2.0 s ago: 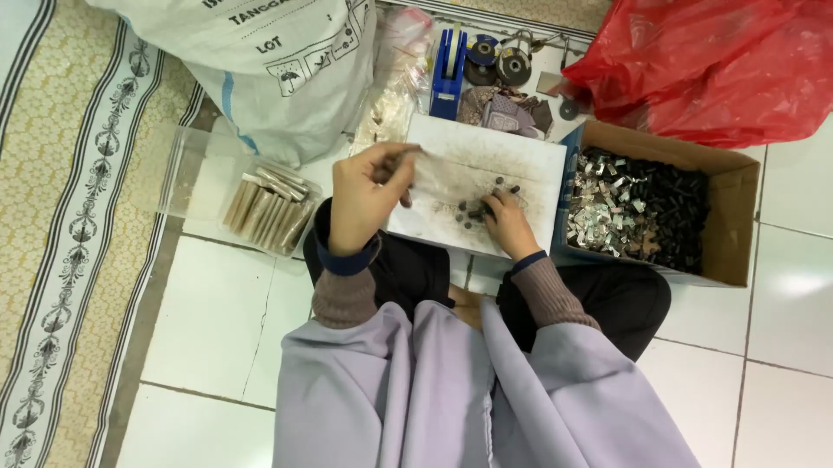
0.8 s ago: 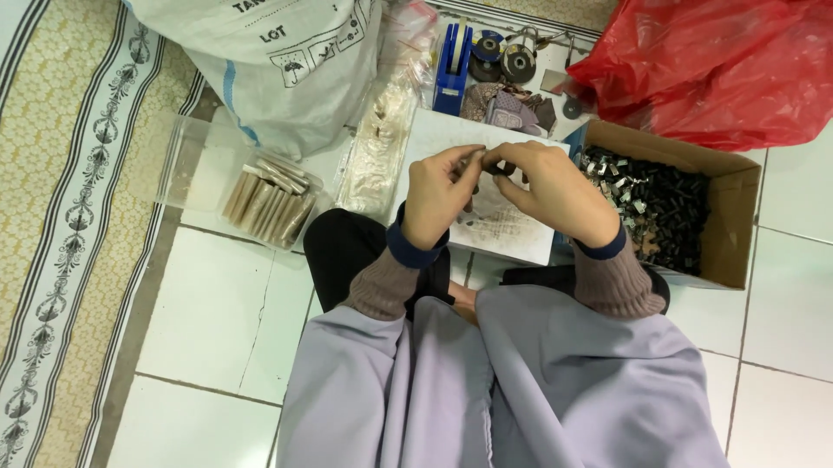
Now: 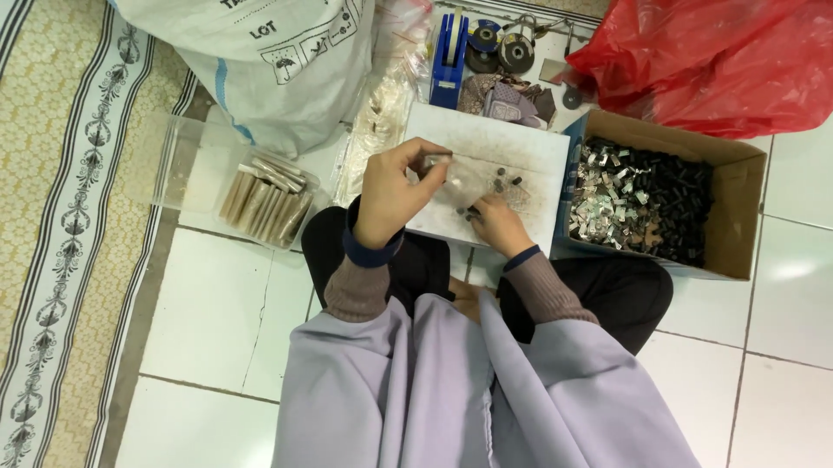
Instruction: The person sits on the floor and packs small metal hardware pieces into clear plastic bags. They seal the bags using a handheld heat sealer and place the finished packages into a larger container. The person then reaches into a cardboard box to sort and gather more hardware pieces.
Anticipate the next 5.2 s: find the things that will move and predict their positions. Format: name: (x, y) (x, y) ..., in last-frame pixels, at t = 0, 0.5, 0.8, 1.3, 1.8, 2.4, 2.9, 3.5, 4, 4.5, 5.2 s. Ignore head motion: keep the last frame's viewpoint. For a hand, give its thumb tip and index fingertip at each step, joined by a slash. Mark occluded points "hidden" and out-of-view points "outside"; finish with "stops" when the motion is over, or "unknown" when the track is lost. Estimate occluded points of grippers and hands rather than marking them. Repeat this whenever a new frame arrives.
clear plastic bag: (461, 182) (433, 152) (439, 156) (483, 178) (479, 171) (422, 183) (451, 181) (452, 187) (453, 177) (466, 187) (465, 189)
small black hardware pieces: (474, 211) (476, 215) (495, 202) (510, 160) hidden hidden hidden hidden hidden hidden hidden
small black hardware pieces: (465, 213) (465, 213) (465, 213) (465, 213) (465, 213) (465, 213) (466, 213) (469, 214) (465, 205) (493, 179) (465, 165)
left hand: (446, 165)/(449, 156) (402, 115)/(397, 137) (409, 121)/(418, 141) (474, 148)/(467, 157) (452, 140)/(457, 145) (414, 148)/(416, 150) (432, 152)/(431, 154) (433, 158)/(435, 156) (432, 149)/(433, 149) (450, 158)/(448, 161) (451, 151)/(458, 155)
right hand: (474, 219)/(470, 204) (476, 219)/(472, 206) (487, 210)/(486, 194) (502, 170)/(503, 148) (490, 152)/(491, 136) (471, 224)/(466, 213) (461, 223)/(455, 214) (465, 217)/(466, 204) (458, 202)/(467, 187) (492, 189)/(497, 175) (468, 165)/(460, 153)

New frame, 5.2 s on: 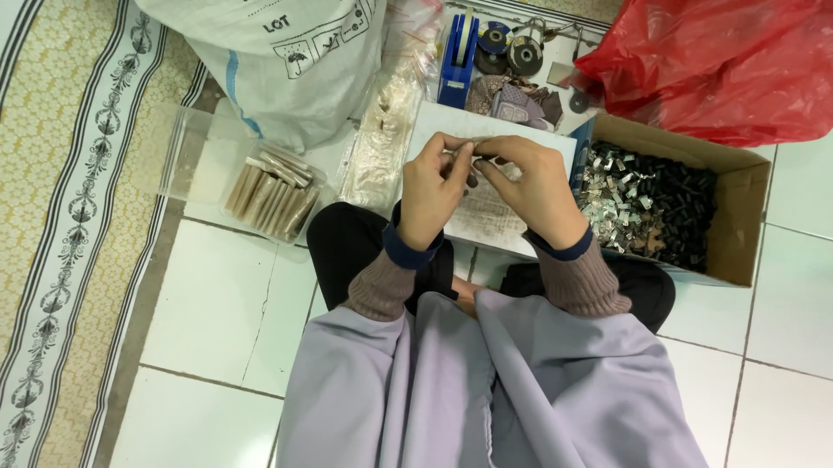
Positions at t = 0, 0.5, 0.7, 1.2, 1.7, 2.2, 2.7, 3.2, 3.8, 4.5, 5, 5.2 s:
clear plastic bag: (479, 182) (462, 144) (417, 114) (459, 180) (455, 196) (474, 196) (482, 197) (463, 182) (471, 188) (475, 196) (490, 191) (488, 192)
small black hardware pieces: (471, 193) (471, 193) (471, 193) (476, 195) (491, 197) (495, 191) hidden hidden hidden hidden hidden hidden
small black hardware pieces: (516, 179) (516, 179) (516, 179) (516, 179) (516, 179) (516, 179) (516, 179) (516, 179) (506, 179) (509, 192) (535, 160) (508, 171)
left hand: (467, 144)/(473, 149) (419, 127)/(426, 126) (386, 123)/(389, 120) (448, 150)/(453, 148) (460, 163)/(458, 163) (471, 165)/(473, 161) (476, 165)/(479, 161) (440, 149)/(439, 152) (454, 155)/(454, 155) (459, 160)/(461, 158) (472, 153)/(473, 153) (478, 152)/(481, 152)
right hand: (483, 159)/(475, 147) (527, 151)/(530, 134) (477, 195)/(474, 170) (471, 205)/(467, 195) (479, 202)/(481, 193) (481, 190)/(479, 184) (499, 184)/(489, 179) (548, 166)/(550, 154) (501, 191)/(496, 177) (504, 197)/(502, 191) (525, 175)/(537, 169) (500, 182)/(500, 179)

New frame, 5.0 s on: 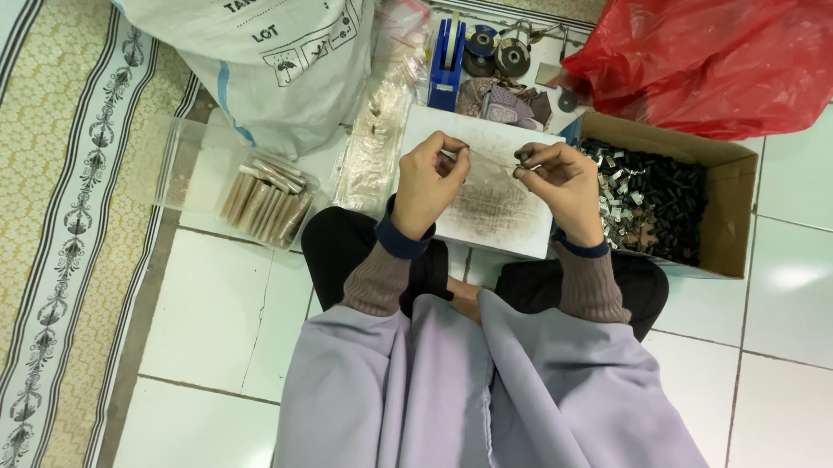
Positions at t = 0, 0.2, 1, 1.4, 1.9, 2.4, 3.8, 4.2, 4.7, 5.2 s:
clear plastic bag: (482, 189) (479, 189) (487, 181) (491, 175) (468, 178) (486, 201) (459, 147) (495, 151) (528, 134) (525, 125)
small black hardware pieces: (525, 156) (498, 167) (505, 165) hidden hidden hidden hidden hidden hidden hidden
left hand: (462, 151)/(463, 151) (468, 150)/(471, 150) (478, 160)/(482, 159) (477, 149)/(483, 149) (459, 143)/(460, 144) (477, 168)/(479, 165) (498, 216)/(497, 196) (509, 207)/(507, 186) (539, 203)/(533, 198) (539, 206)/(528, 190)
right hand: (516, 171)/(527, 165) (491, 178)/(490, 175) (502, 173)/(494, 156) (501, 163)/(506, 144) (550, 156)/(560, 139) (464, 223)/(467, 173) (508, 217)/(504, 200) (522, 200)/(517, 193) (534, 208)/(536, 195) (567, 187)/(554, 180)

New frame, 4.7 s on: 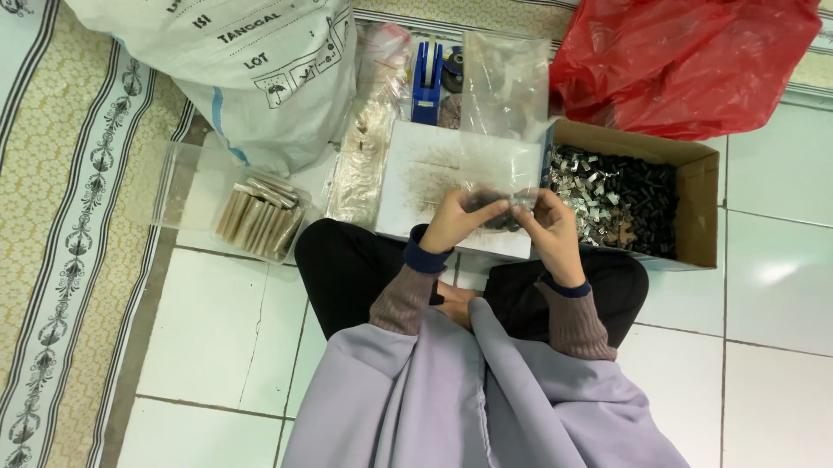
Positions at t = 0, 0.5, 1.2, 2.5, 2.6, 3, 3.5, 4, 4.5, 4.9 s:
clear plastic bag: (502, 140) (499, 132) (500, 155) (506, 158) (504, 160) (496, 156) (500, 166) (497, 172) (510, 182) (501, 200)
left hand: (516, 203)/(511, 200) (517, 206)/(507, 193) (509, 209)/(495, 186) (494, 197)/(483, 200) (491, 201)/(481, 203) (487, 202)/(485, 183) (485, 225)/(482, 176) (492, 212)/(489, 196) (486, 207)/(495, 195) (483, 195)/(492, 190)
right hand: (513, 209)/(514, 197) (542, 188)/(529, 182) (512, 208)/(517, 183) (494, 193)/(491, 206) (495, 190)/(496, 208) (495, 204)/(494, 184) (500, 207)/(496, 182) (527, 191)/(517, 166) (512, 208)/(507, 194) (515, 204)/(502, 198)

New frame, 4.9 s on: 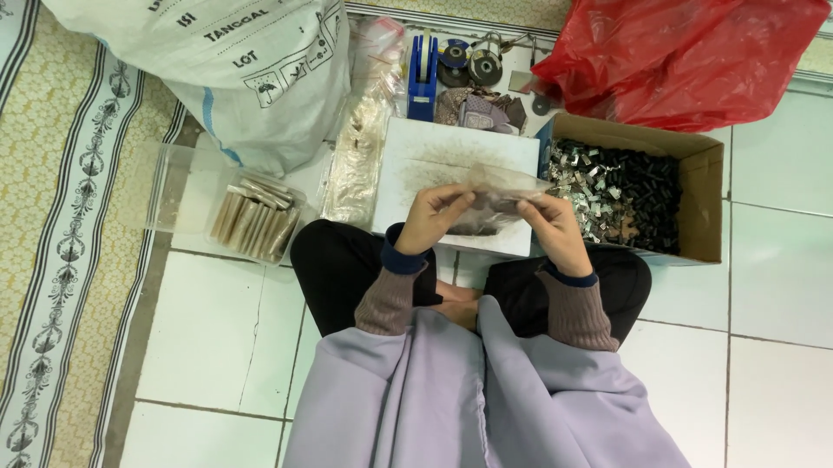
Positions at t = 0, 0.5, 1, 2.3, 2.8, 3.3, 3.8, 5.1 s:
clear plastic bag: (497, 198) (485, 225) (488, 225) (476, 205) (484, 187) (454, 161) (455, 173) (457, 197)
left hand: (479, 193)/(488, 188) (490, 216)/(487, 200) (499, 201)/(495, 200) (459, 172)/(473, 165) (467, 157)/(477, 153) (444, 161)/(437, 135) (451, 211)/(452, 189) (451, 229)/(449, 189)
right hand: (511, 202)/(497, 196) (495, 218)/(486, 213) (490, 212)/(484, 208) (503, 198)/(498, 195) (523, 176)/(513, 171) (476, 194)/(478, 171) (454, 225)/(455, 196) (458, 231)/(462, 199)

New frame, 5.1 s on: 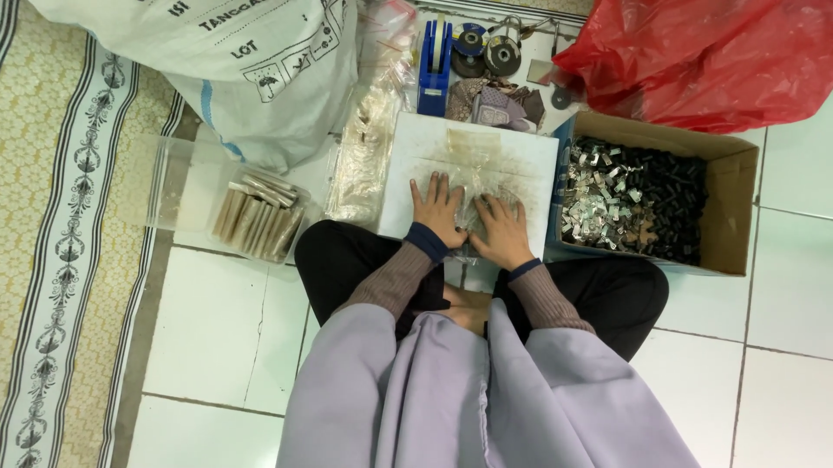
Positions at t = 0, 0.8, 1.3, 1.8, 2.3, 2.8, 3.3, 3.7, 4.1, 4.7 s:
left hand: (461, 231)/(460, 188) (474, 171)/(474, 142) (468, 166)/(466, 132) (457, 138)/(455, 116) (451, 135)/(455, 122) (457, 138)/(449, 136) (451, 146)/(455, 135) (455, 157)/(449, 148) (450, 151)/(455, 139) (455, 151)/(456, 148)
right hand: (469, 233)/(474, 199) (469, 188)/(474, 157) (475, 167)/(473, 139) (486, 141)/(489, 121) (492, 143)/(491, 137) (494, 146)/(492, 144) (493, 148)/(492, 142) (493, 159)/(491, 155) (489, 155)/(490, 146) (491, 159)/(492, 153)

